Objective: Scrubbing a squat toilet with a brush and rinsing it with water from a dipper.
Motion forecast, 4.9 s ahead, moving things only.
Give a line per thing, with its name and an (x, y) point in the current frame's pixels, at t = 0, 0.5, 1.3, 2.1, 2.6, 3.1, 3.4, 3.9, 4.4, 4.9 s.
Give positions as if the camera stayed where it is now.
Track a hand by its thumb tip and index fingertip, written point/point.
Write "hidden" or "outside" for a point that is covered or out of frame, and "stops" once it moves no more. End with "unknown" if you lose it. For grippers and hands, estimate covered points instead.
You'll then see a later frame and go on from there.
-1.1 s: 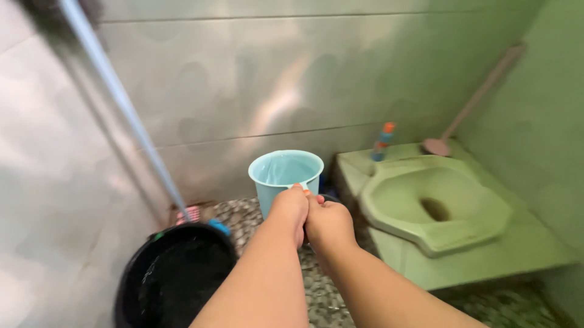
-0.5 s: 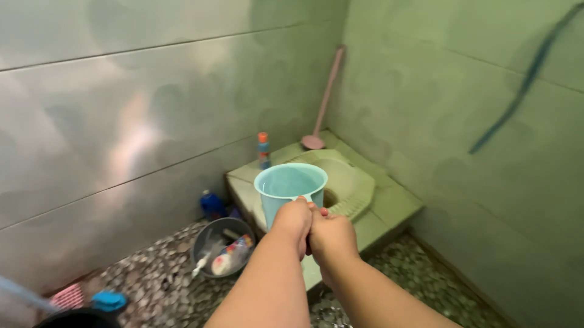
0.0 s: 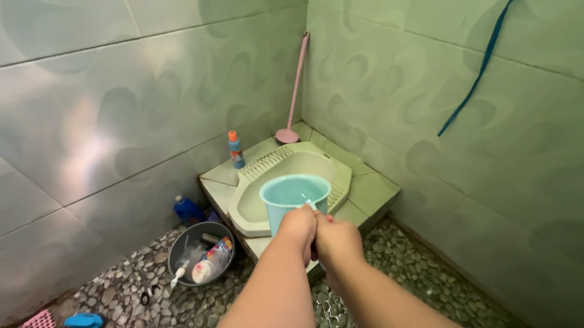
light blue plastic water dipper: (295, 200) (296, 154) (282, 196) (244, 177) (225, 156) (229, 162) (225, 155) (226, 148) (243, 141) (259, 134)
left hand: (307, 204)/(320, 212) (307, 159)/(320, 167) (290, 183)/(297, 189) (246, 177)/(253, 181) (219, 182)/(226, 186) (221, 182)/(227, 185) (219, 181)/(224, 184) (237, 143)/(242, 148) (254, 139)/(260, 144) (270, 131)/(276, 135)
right hand: (314, 209)/(311, 230) (310, 160)/(309, 180) (296, 188)/(300, 204) (252, 161)/(253, 179) (230, 141)/(229, 156) (233, 144)/(232, 153) (228, 139)/(229, 148) (233, 137)/(232, 144) (250, 128)/(249, 139) (266, 123)/(265, 133)

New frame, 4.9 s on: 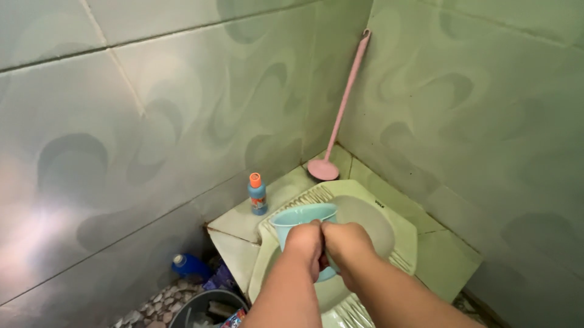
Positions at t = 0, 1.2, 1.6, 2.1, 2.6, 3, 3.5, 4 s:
light blue plastic water dipper: (304, 231) (371, 184) (403, 165) (426, 200) (438, 193) (429, 164) (417, 178) (415, 190)
left hand: (319, 217)/(327, 223) (378, 178)/(382, 181) (411, 165)/(415, 174) (437, 194)/(441, 198) (446, 186)/(452, 193) (438, 164)/(443, 172) (424, 175)/(433, 181) (424, 184)/(429, 188)
right hand: (320, 222)/(318, 240) (388, 181)/(385, 197) (425, 168)/(419, 186) (450, 194)/(445, 205) (461, 187)/(460, 203) (452, 166)/(450, 182) (433, 176)/(436, 193) (436, 183)/(434, 196)

